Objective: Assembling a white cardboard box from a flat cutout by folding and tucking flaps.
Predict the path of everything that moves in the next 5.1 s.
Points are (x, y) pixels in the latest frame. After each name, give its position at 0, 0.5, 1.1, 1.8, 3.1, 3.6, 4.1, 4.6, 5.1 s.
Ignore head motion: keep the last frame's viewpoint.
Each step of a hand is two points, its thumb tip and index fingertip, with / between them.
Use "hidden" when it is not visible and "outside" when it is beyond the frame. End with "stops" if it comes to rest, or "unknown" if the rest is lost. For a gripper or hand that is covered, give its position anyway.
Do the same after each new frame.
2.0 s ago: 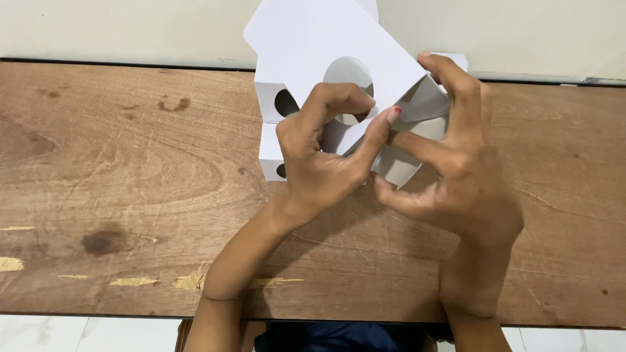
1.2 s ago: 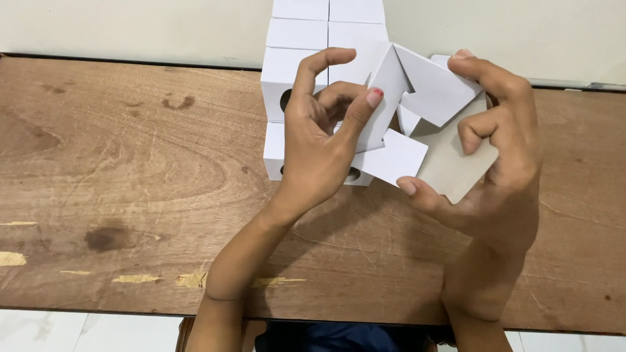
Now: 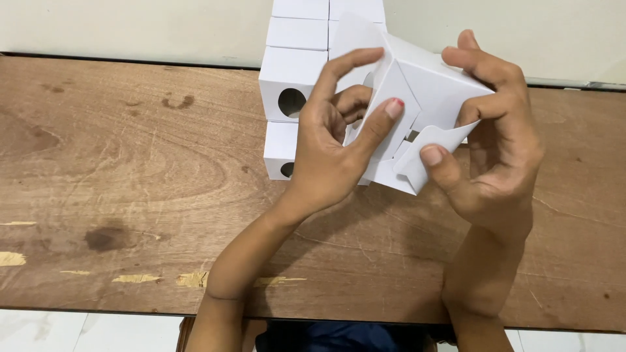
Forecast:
white cardboard box with round window: (409, 110) (402, 99) (402, 98) (411, 102) (412, 81) (416, 81) (387, 74) (388, 76) (367, 65)
left hand: (393, 103)/(375, 55) (395, 108)/(362, 67) (377, 93)/(362, 69) (373, 101)/(355, 74) (419, 132)/(387, 84) (419, 134)/(390, 86) (403, 117)/(360, 69) (403, 118)/(356, 70) (373, 102)/(317, 56)
right hand: (429, 143)/(459, 124) (427, 148)/(453, 153) (404, 136)/(430, 115) (444, 149)/(453, 45) (473, 118)/(496, 52) (473, 118)/(501, 59) (455, 118)/(463, 64) (444, 114)/(452, 67) (433, 119)/(451, 52)

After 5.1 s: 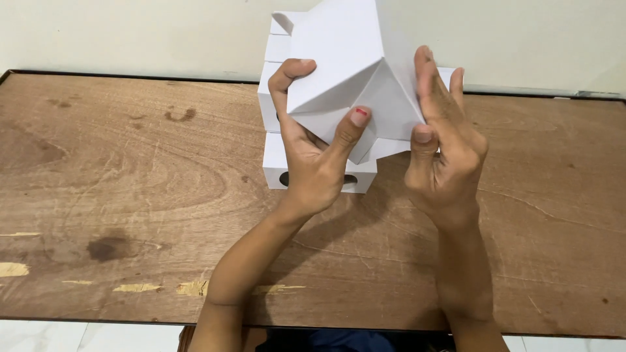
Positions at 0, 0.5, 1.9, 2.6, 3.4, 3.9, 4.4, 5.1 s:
white cardboard box with round window: (357, 78) (355, 78) (407, 116) (398, 120) (384, 119) (375, 182) (359, 202) (355, 210)
left hand: (363, 111)/(311, 70) (362, 110)/(307, 72) (380, 154)/(331, 31) (388, 163)/(363, 39) (397, 165)/(392, 106) (376, 232)/(367, 165) (366, 245)/(346, 185) (353, 246)/(346, 200)
right hand: (420, 126)/(434, 66) (418, 120)/(423, 71) (422, 161)/(530, 67) (413, 154)/(410, 147) (386, 162)/(392, 157) (378, 227)/(381, 225) (374, 240)/(375, 238) (371, 246)/(371, 243)

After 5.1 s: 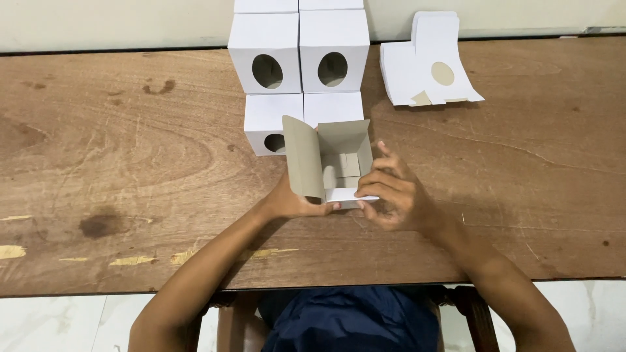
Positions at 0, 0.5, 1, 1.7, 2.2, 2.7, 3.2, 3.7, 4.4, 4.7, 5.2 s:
white cardboard box with round window: (337, 166) (336, 166) (332, 165) (338, 176) (348, 191) (351, 194) (349, 194) (350, 192) (347, 188) stops
left hand: (338, 204)/(328, 157) (337, 204)/(327, 160) (331, 202)/(325, 169) (334, 211)/(330, 163) (335, 234)/(336, 175) (343, 232)/(347, 166) (338, 230)/(343, 173) (340, 227)/(343, 171) (339, 220)/(339, 163) (335, 215)/(333, 169) (341, 219)/(335, 176)
right hand: (354, 201)/(355, 198) (357, 199)/(360, 196) (361, 195)/(362, 195) (367, 190)/(365, 174) (373, 164)/(370, 156) (358, 168)/(359, 158) (345, 160)/(345, 159) (355, 161)/(353, 161) (361, 161)/(357, 156) (363, 158)/(359, 152) (366, 158)/(362, 153)

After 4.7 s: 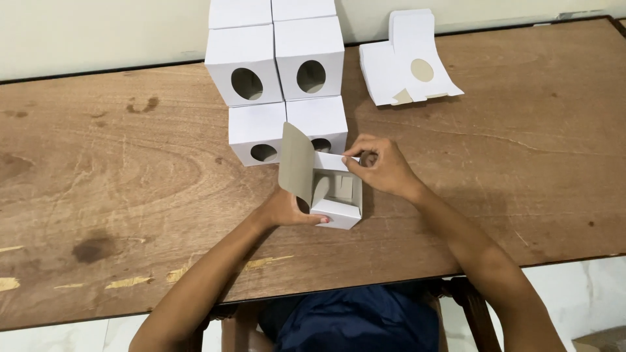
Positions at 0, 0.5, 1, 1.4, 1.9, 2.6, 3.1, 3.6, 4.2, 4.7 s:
left hand: (325, 222)/(320, 175) (330, 225)/(322, 182) (330, 227)/(322, 185) (331, 227)/(323, 184) (329, 227)/(323, 183) (305, 198)/(321, 186) (319, 194)/(300, 143) (313, 183)/(305, 145) (312, 172)/(312, 151) (314, 180)/(314, 153)
right hand: (347, 163)/(343, 157) (350, 162)/(345, 158) (354, 164)/(351, 160) (354, 162)/(353, 159) (354, 162)/(351, 159) (357, 201)/(339, 137) (345, 195)/(349, 141) (355, 176)/(350, 135) (357, 166)/(350, 154) (349, 180)/(352, 160)

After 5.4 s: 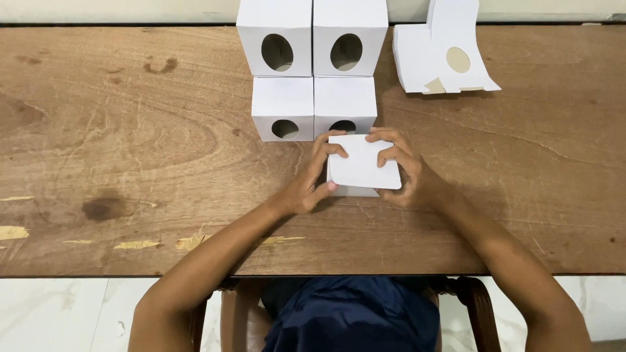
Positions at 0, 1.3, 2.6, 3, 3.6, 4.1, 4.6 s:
white cardboard box with round window: (362, 166) (359, 186) (363, 203) (364, 206) (360, 199) (360, 190) (360, 190)
left hand: (340, 186)/(345, 160) (343, 183)/(353, 159) (344, 187)/(349, 167) (349, 185)/(352, 171) (341, 165)/(344, 168) (338, 166)/(350, 160) (341, 164)/(349, 161)
right hand: (374, 191)/(382, 170) (371, 169)/(360, 158) (366, 177)/(361, 172) (367, 177)/(359, 168) (360, 181)/(356, 170) (362, 171)/(354, 163) (357, 186)/(356, 161)

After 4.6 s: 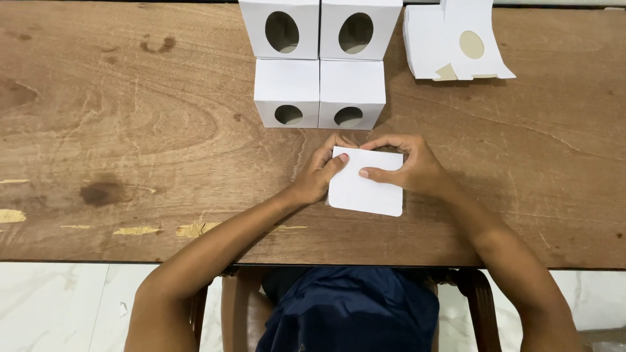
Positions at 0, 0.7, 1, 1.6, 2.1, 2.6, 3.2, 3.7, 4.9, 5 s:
white cardboard box with round window: (366, 181) (366, 182) (364, 183) (364, 180) (362, 179) (365, 177) (365, 178) (364, 178) (377, 191) (377, 191)
left hand: (347, 154)/(355, 151) (343, 152)/(358, 144) (344, 153)/(357, 150) (343, 150)/(357, 145) (343, 160)/(353, 139) (349, 145)/(348, 153) (349, 143)/(350, 161) (355, 140)/(360, 150) (354, 184)/(363, 163) (352, 161)/(359, 162)
right hand: (363, 177)/(362, 151) (371, 162)/(365, 152) (369, 163)/(366, 152) (373, 161)/(369, 150) (377, 192)/(366, 148) (379, 149)/(374, 149) (377, 148)/(374, 150) (367, 147)/(367, 149) (398, 159)/(392, 164) (398, 149)/(397, 151)

